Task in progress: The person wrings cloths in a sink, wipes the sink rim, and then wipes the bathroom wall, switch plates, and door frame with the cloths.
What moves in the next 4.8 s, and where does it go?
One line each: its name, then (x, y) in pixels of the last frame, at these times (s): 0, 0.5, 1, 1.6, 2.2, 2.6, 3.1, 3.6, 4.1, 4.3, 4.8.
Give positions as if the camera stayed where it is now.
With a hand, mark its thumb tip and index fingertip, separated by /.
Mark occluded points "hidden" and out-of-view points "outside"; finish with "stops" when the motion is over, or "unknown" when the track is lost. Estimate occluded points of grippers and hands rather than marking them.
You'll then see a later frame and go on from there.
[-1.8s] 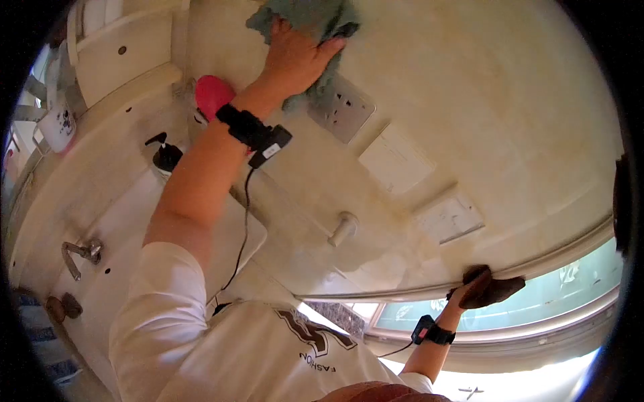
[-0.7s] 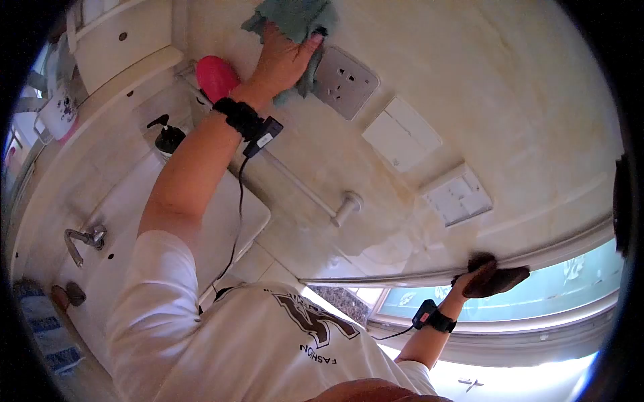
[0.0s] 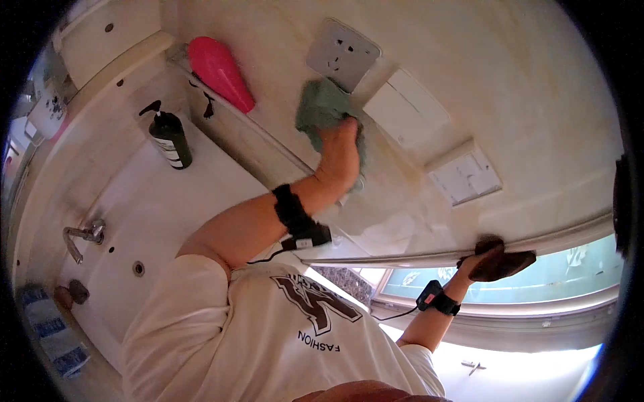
green cloth: (328, 113) (359, 104) (378, 88) (322, 45) (398, 86) (435, 137) (420, 156) (486, 223) (393, 249) (426, 239) (359, 235)
dark brown cloth: (499, 261) (501, 262) (501, 262) (501, 263) (503, 263) (502, 264) (489, 268) (483, 266) (473, 266) (472, 264) (481, 264)
left hand: (345, 120)/(345, 122) (370, 132)/(375, 123) (390, 118)/(391, 117) (326, 52)/(329, 42) (392, 64)/(395, 44) (440, 193)/(458, 161) (430, 203)/(438, 172) (480, 242)/(486, 231) (403, 258)/(408, 244) (434, 251)/(441, 238) (358, 236)/(365, 221)
right hand: (506, 247)/(532, 253) (506, 247)/(531, 256) (503, 247)/(531, 255) (503, 245)/(530, 257) (504, 246)/(530, 257) (506, 250)/(530, 255) (503, 261)/(508, 252) (484, 260)/(492, 241) (477, 264)/(484, 247) (478, 258)/(480, 246) (491, 263)/(490, 257)

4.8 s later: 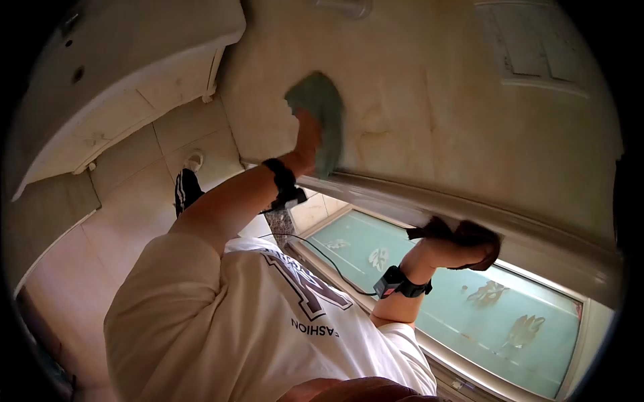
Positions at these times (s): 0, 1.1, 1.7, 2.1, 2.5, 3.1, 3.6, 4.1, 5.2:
green cloth: (320, 109) (287, 63) (366, 155) (447, 184) (415, 152) (492, 97) (413, 185) (233, 121) (123, 85)
dark brown cloth: (467, 239) (467, 241) (420, 219) (516, 245) (451, 232) (455, 200) (426, 235) (557, 283) (486, 231)
left hand: (319, 105)/(338, 99) (294, 72)/(290, 54) (359, 202)/(370, 178) (435, 192)/(458, 188) (406, 185)/(425, 180) (434, 151)/(450, 144) (401, 214)/(415, 202) (315, 166)/(333, 30) (100, 61)/(132, 43)
right hand: (484, 245)/(483, 238) (489, 247)/(493, 231) (429, 213)/(426, 205) (522, 191)/(553, 208) (451, 201)/(493, 219) (445, 182)/(485, 180) (410, 224)/(447, 219) (574, 246)/(588, 256) (461, 216)/(507, 219)

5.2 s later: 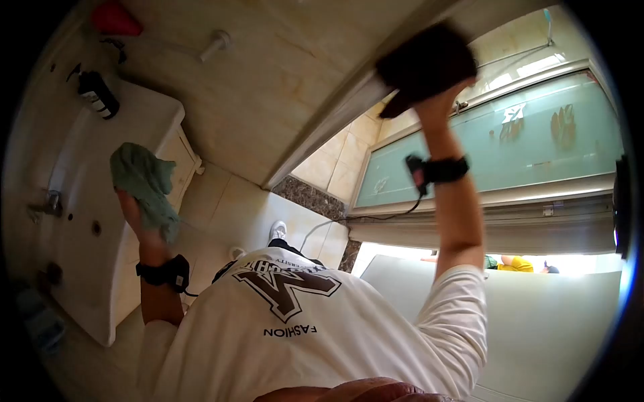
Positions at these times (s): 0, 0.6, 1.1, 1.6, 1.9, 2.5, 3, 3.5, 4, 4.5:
green cloth: (146, 183) (153, 193) (169, 183) (431, 60) (405, 39) (307, 109) (297, 82) (298, 79) (267, 150) (323, 98)
dark brown cloth: (425, 66) (365, 89) (453, 37) (396, 97) (418, 58) (356, 122) (409, 68) (402, 76) (400, 76) (427, 81)
left hand: (121, 181)/(130, 160) (131, 190)/(141, 170) (146, 184)/(153, 160) (434, 26)/outside (402, 54)/(399, 28) (326, 115)/(315, 100) (321, 92)/(310, 82) (326, 94)/(319, 83) (276, 146)/(264, 141) (347, 119)/(338, 99)
right hand: (400, 74)/(427, 47) (341, 89)/(368, 65) (435, 18)/(455, 7) (358, 110)/(398, 57) (401, 69)/(386, 50) (359, 116)/(343, 110) (413, 62)/(413, 54) (410, 67)/(408, 70) (402, 60)/(401, 60) (431, 79)/(421, 74)

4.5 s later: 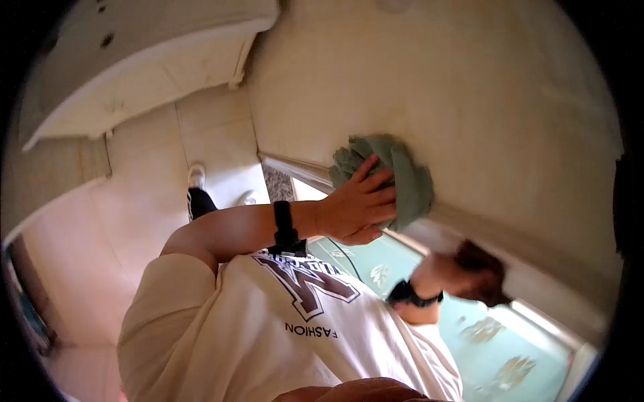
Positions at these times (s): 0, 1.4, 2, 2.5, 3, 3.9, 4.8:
green cloth: (390, 176) (434, 194) (309, 279) (296, 258) (286, 240) (358, 219) (438, 199)
dark brown cloth: (483, 271) (443, 301) (396, 307) (359, 276) (350, 271) (450, 329) hidden
left hand: (385, 224)/(401, 195) (408, 224)/(439, 221) (383, 291)/(380, 262) (375, 249)/(365, 240) (350, 246)/(350, 222) (399, 189)/(403, 181) (421, 229)/(437, 230)
right hand: (489, 277)/(487, 257) (440, 296)/(470, 275) (423, 332)/(428, 302) (406, 308)/(400, 275) (368, 292)/(397, 275) (475, 302)/(497, 293) unknown

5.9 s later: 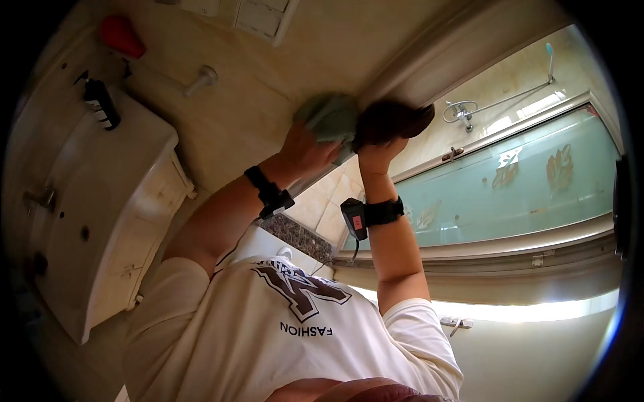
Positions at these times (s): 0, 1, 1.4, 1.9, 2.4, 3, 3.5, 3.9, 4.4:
green cloth: (330, 117) (443, 33) (349, 100) (336, 119) (329, 128) (310, 127) (287, 136) (280, 123) (336, 111)
dark brown cloth: (392, 121) (382, 134) (364, 161) (399, 130) (353, 180) (307, 190) (321, 184) (303, 182) (325, 144)
left hand: (340, 139)/(353, 124) (455, 75)/(469, 52) (358, 130)/(366, 114) (353, 135)/(360, 115) (341, 137)/(333, 125) (326, 138)/(328, 117) (298, 139)/(310, 124) (288, 133)/(283, 108) (339, 117)/(330, 90)
right hand: (380, 118)/(392, 102) (357, 125)/(397, 112) (366, 138)/(376, 114) (369, 122)/(393, 105) (323, 177)/(327, 163) (292, 186)/(304, 175) (310, 172)/(310, 178) (295, 179)/(292, 177) (315, 148)/(316, 124)

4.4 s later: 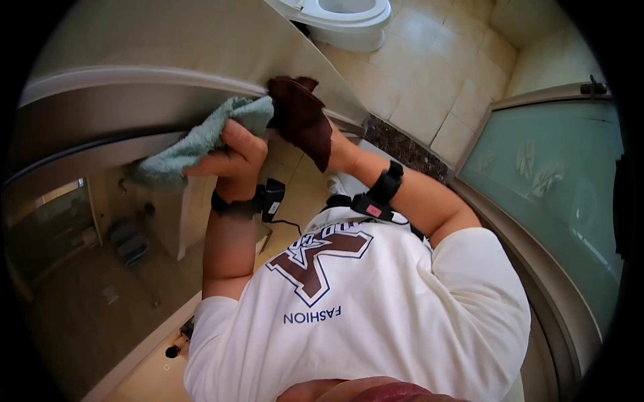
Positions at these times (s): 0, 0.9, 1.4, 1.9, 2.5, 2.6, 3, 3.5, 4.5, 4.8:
green cloth: (203, 139) (217, 158) (217, 179) (218, 141) (185, 166) (179, 161) (211, 143) (244, 130) (263, 155) (265, 185)
dark brown cloth: (300, 116) (340, 122) (343, 123) (333, 131) (248, 165) (177, 153) (241, 147) (278, 145) (334, 127) (345, 134)
left hand: (237, 120)/(153, 154) (230, 142)/(174, 180) (245, 144)/(232, 160) (261, 123)/(217, 113) (246, 152)/(253, 136) (240, 145)/(237, 129) (246, 149)/(228, 138) (255, 124)/(262, 91) (295, 138)/(283, 117) (298, 154)/(286, 134)
right hand: (285, 127)/(271, 97) (332, 121)/(329, 117) (336, 120)/(334, 123) (331, 106)/(326, 126) (210, 159)/(166, 104) (163, 164)/(95, 109) unknown

